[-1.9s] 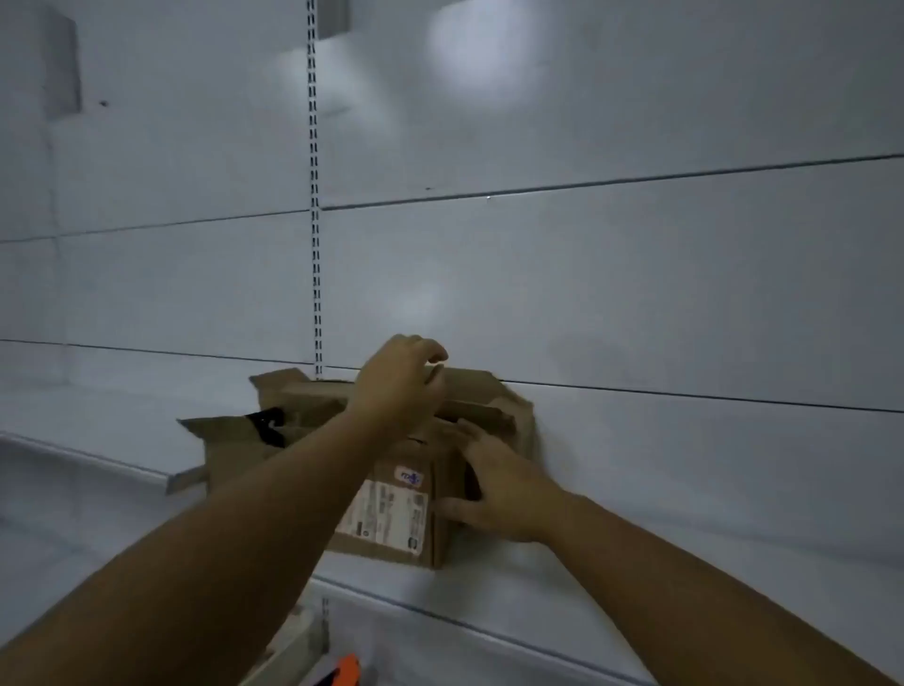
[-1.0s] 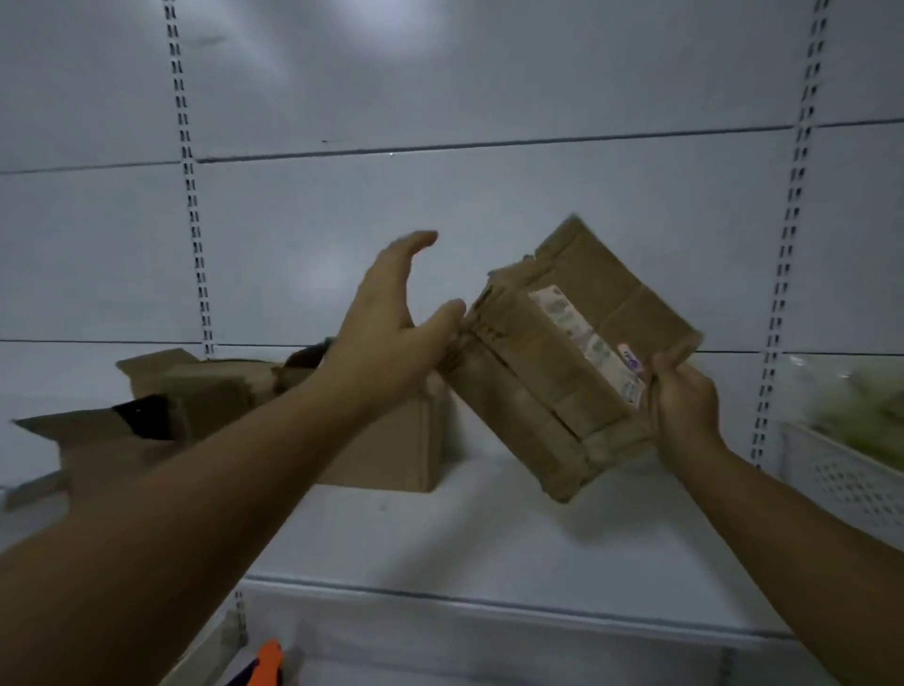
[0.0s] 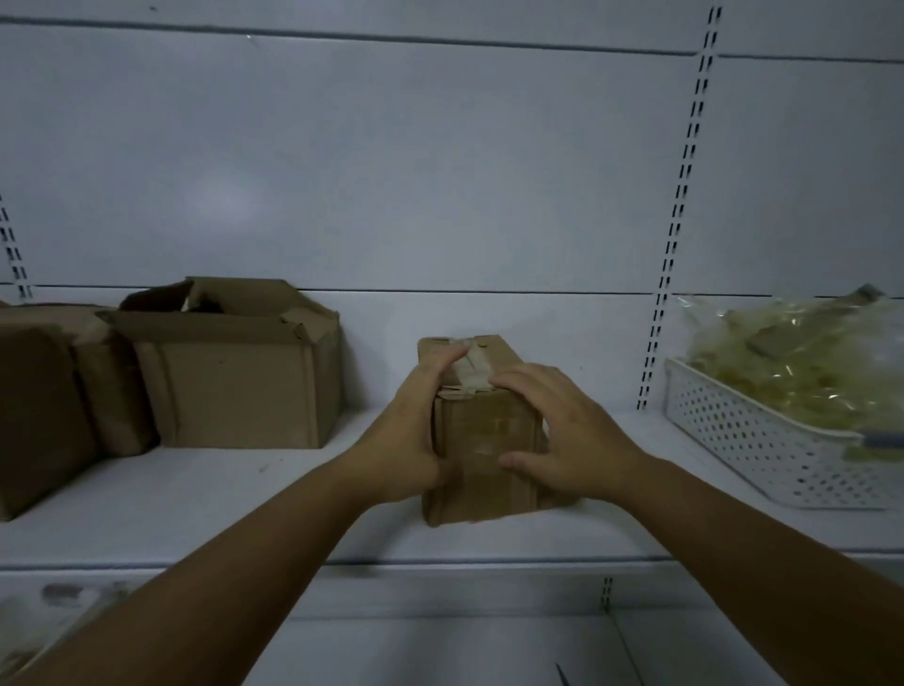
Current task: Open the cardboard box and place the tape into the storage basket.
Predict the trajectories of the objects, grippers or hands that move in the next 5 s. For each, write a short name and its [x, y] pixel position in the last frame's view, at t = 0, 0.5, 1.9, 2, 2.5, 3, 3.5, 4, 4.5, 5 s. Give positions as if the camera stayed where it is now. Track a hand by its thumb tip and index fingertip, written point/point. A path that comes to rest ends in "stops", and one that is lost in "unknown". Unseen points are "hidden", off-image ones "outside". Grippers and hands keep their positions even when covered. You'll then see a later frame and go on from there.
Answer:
small cardboard box with label and sticker: [480, 436] [472, 427] [474, 434] [451, 435] [459, 438] [490, 449] [496, 431] [494, 435] [582, 358] [582, 358]
clear tape strip: [475, 368] [475, 368] [492, 329] [481, 348] [568, 294] [580, 383] [606, 448] [653, 460] [719, 349] [855, 286]
left hand: [474, 465]/[471, 347] [475, 472]/[464, 358] [451, 454]/[472, 375] [411, 429]/[441, 375] [470, 400]/[485, 376] [525, 355]/[512, 345] [523, 353]/[530, 342] [519, 352]/[527, 344] [761, 352]/[761, 292] [820, 274]/[834, 278]
right hand: [495, 457]/[488, 372] [478, 431]/[492, 399] [534, 304]/[512, 318] [541, 304]/[515, 318] [599, 261]/[574, 274] [572, 354]/[570, 373] [629, 446]/[636, 472] [684, 463]/[699, 491] [760, 379]/[744, 396] [899, 286]/outside

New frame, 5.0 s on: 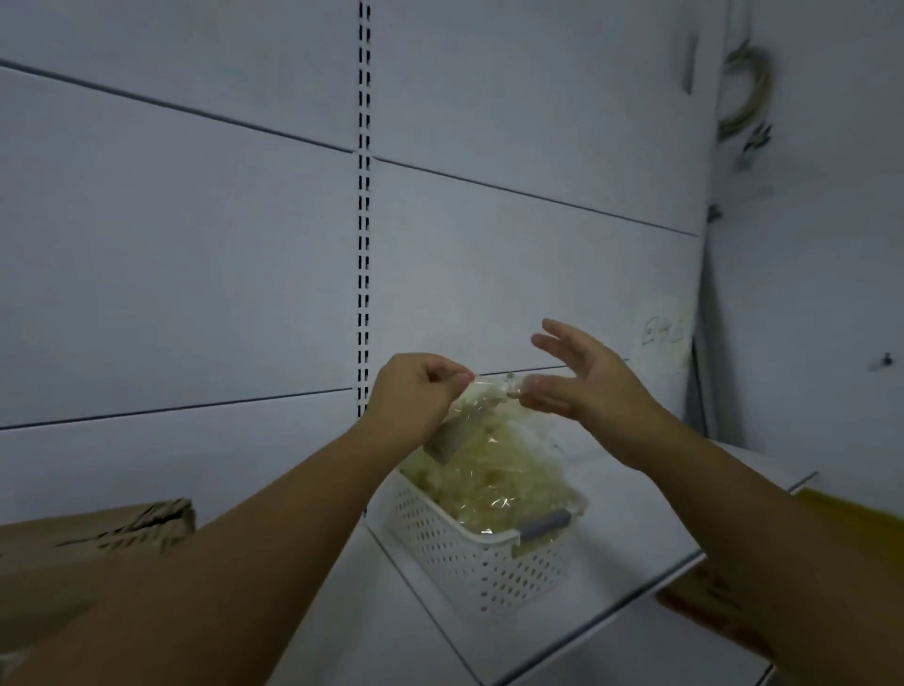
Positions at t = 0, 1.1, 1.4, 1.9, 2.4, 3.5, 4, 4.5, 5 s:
small cardboard box with label and sticker: [78, 566] [78, 566] [78, 566] [78, 566] [78, 566] outside outside outside outside
clear tape strip: [494, 382] [472, 462] [466, 454] hidden hidden hidden hidden hidden hidden
left hand: [467, 373]/[477, 376] [470, 453]/[463, 425] [449, 445]/[430, 418] [432, 433]/[444, 416] [367, 390]/[382, 376] outside outside outside outside
right hand: [516, 385]/[523, 332] [474, 469]/[480, 432] [482, 472]/[474, 436] [494, 430]/[507, 394] [528, 426]/[531, 405] [122, 340]/[114, 399] [74, 582]/[95, 642] [63, 617]/[69, 671] outside

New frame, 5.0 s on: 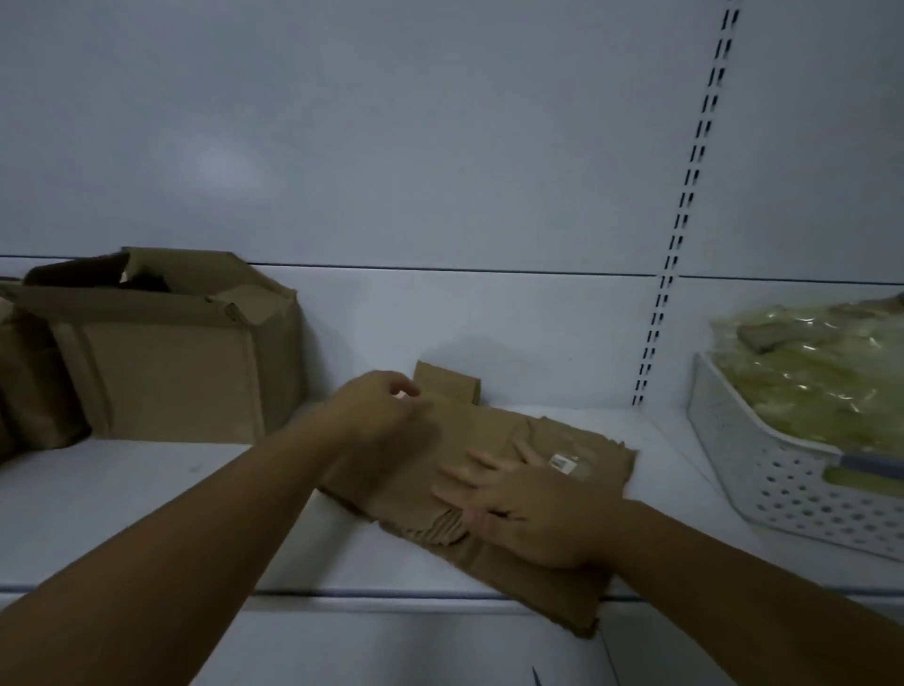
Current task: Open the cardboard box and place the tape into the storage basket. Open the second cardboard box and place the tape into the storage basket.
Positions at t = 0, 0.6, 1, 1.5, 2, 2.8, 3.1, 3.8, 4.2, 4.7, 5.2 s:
small cardboard box with label and sticker: [473, 488] [497, 487] [489, 477] outside outside outside outside outside outside outside outside
left hand: [412, 393]/[419, 383] [444, 415]/[434, 395] [415, 377]/[418, 399] [882, 235]/[847, 277] outside outside outside outside outside outside outside
right hand: [459, 509]/[429, 479] [578, 437]/[608, 431] [594, 422]/[617, 375] outside unknown

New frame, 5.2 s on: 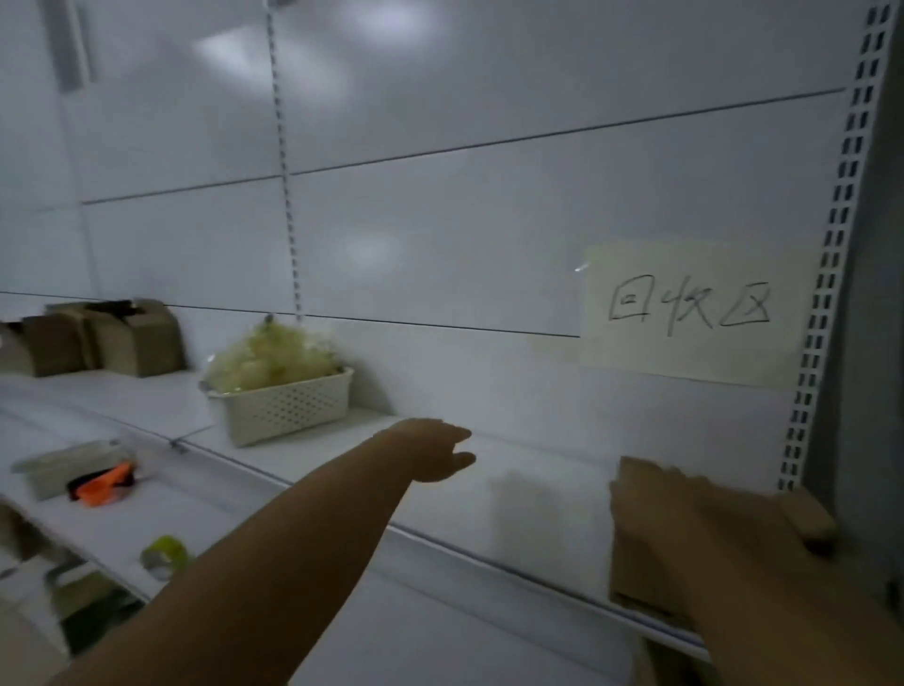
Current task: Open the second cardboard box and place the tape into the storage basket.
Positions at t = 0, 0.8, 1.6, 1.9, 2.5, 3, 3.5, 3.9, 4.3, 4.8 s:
larger cardboard box with white label: [138, 339] [138, 339] [138, 339] [138, 339] [131, 343] [155, 336] [144, 346] [170, 381] [141, 375] [135, 372]
left hand: [474, 450]/[469, 421] outside outside [8, 371]/[13, 358] [63, 364]/[71, 344] [93, 353]/[86, 322] [108, 295]/[124, 290] [147, 324]/[158, 330] stops
right hand: [603, 484]/[610, 509] [51, 501]/[68, 458] [29, 422]/[36, 397] [42, 393]/[56, 373] [121, 334]/[138, 308] [149, 318]/[160, 327] [137, 350]/[124, 379] [69, 336]/[98, 319] [75, 356]/[100, 337] [68, 324]/[93, 328]

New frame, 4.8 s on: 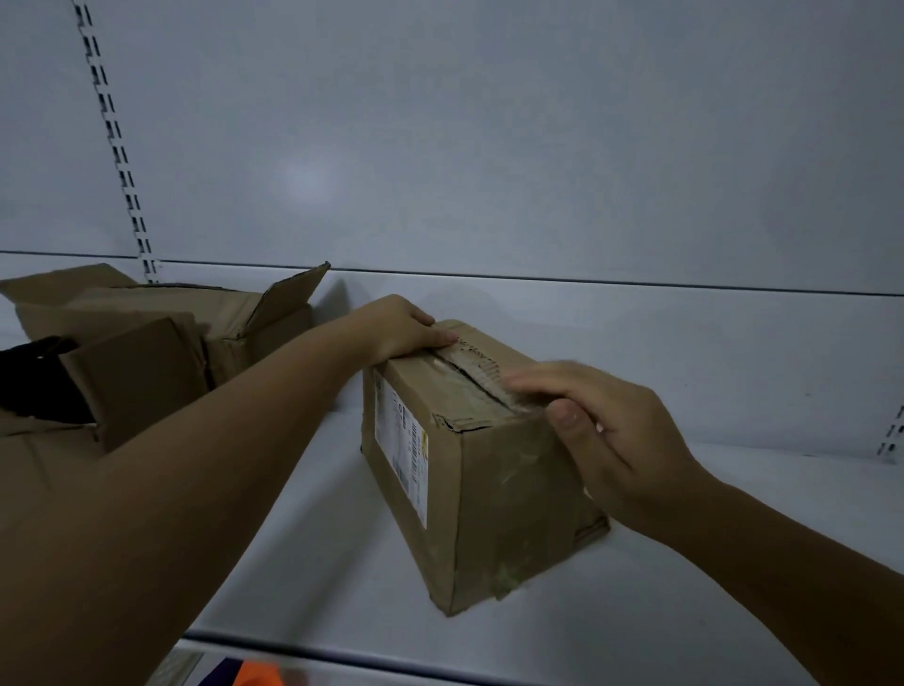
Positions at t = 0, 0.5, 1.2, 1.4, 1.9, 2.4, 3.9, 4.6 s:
larger cardboard box with white label: [473, 467] [470, 467] [473, 465] [475, 464] [472, 459] [467, 463] [475, 487] [477, 488]
crinkled clear tape strip: [473, 378] [473, 378] [473, 378] [473, 378] [473, 378] [473, 378] [547, 378] [536, 372]
left hand: [459, 334]/[438, 328] [452, 308]/[437, 334] [448, 308]/[434, 335] [446, 305]/[431, 335] [447, 303]/[431, 332] [448, 302]/[433, 331] [552, 375]/[570, 386] [530, 378]/[558, 380]
right hand: [543, 392]/[500, 378] [519, 452]/[520, 426] [558, 395]/[546, 410] [558, 425]/[540, 404] [496, 459]/[493, 447] [506, 420]/[502, 425] [564, 361]/[561, 356] [579, 418]/[568, 421]

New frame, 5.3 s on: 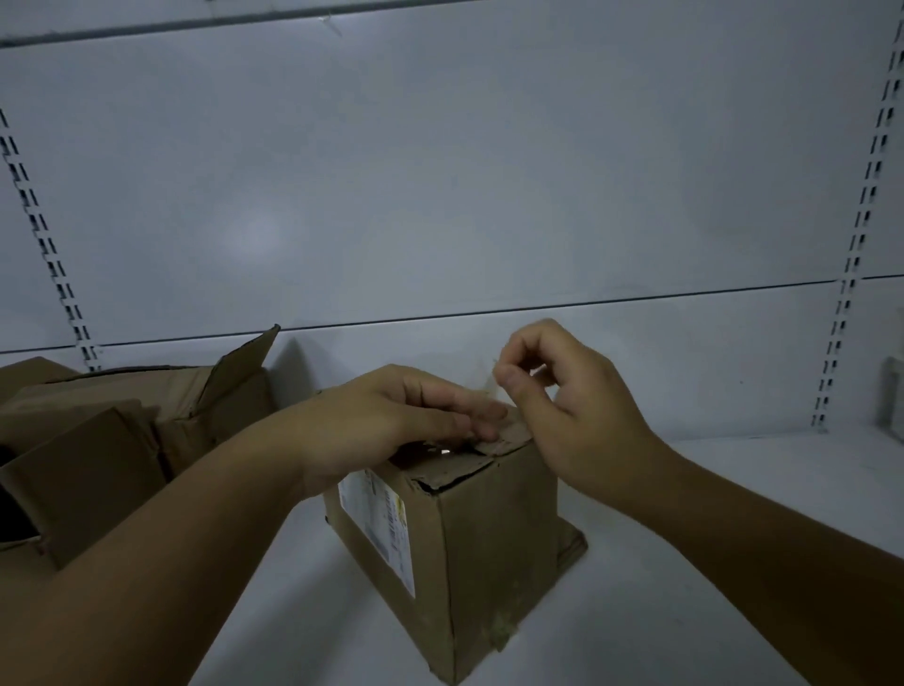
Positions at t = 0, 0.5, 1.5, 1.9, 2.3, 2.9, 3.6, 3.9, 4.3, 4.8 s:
larger cardboard box with white label: [449, 530] [432, 532] [582, 471] [574, 472] [571, 466] [573, 463] [561, 475] [561, 475] [561, 475] hidden
crinkled clear tape strip: [490, 389] [440, 374] [392, 424] [386, 436] [420, 442] [412, 478] [469, 333] [790, 225] outside outside
left hand: [482, 424]/[512, 411] [450, 364]/[467, 391] [404, 420]/[387, 457] [382, 444]/[397, 426] [388, 463]/[407, 451] [355, 454]/[350, 502] [405, 343]/[455, 360] [785, 229]/[856, 232] outside outside
right hand: [495, 361]/[499, 371] [431, 487]/[454, 394] [496, 410]/[481, 385] [495, 416]/[475, 408] [487, 414]/[471, 407] [491, 410]/[474, 408] [473, 352]/[462, 293] [870, 213]/[842, 224] outside outside

